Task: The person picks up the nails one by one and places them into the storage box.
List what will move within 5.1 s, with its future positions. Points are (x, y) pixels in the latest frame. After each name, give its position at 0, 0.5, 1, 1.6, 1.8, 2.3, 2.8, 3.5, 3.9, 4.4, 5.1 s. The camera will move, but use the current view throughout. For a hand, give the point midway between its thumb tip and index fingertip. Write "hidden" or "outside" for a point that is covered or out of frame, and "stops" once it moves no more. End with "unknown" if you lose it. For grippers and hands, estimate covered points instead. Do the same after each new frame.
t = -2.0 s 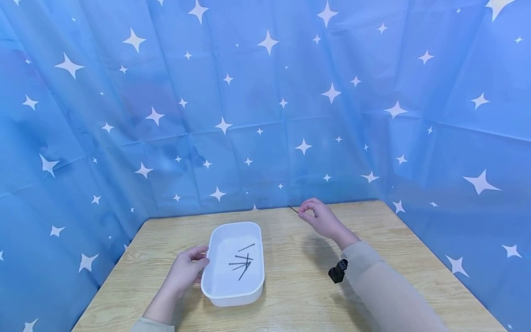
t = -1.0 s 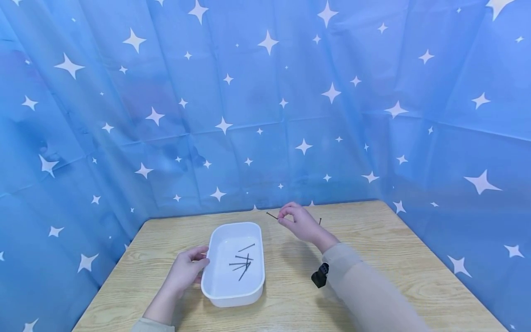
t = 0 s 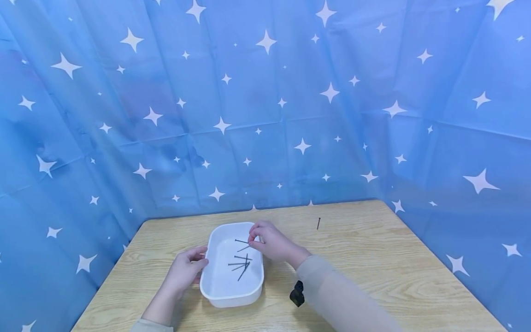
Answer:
dark metal nail: (319, 223) (319, 223) (319, 223) (319, 223) (319, 223) (319, 223) (319, 223) (319, 223) (319, 223) (318, 223) (301, 240)
right hand: (256, 245) (252, 249) (254, 246) (260, 234) (264, 227) (282, 217) (302, 217) (320, 225) (324, 233) (321, 235) (315, 248)

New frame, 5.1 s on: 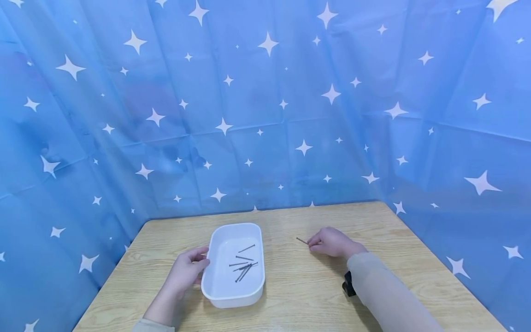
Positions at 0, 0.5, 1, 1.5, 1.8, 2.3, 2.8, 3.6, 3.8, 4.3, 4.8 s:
dark metal nail: (302, 241) (300, 252) (301, 256) (300, 254) (301, 250) (300, 234) (303, 221) (278, 230) (268, 235) (250, 244) (240, 256)
right hand: (316, 249) (312, 252) (315, 255) (317, 255) (317, 253) (315, 238) (318, 227) (293, 235) (284, 238) (267, 246) (257, 256)

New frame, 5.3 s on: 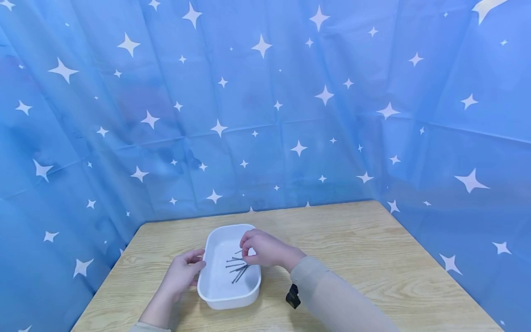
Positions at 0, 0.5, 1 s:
dark metal nail: (235, 260) (242, 282) (242, 282)
right hand: (252, 261) (253, 257) (265, 242)

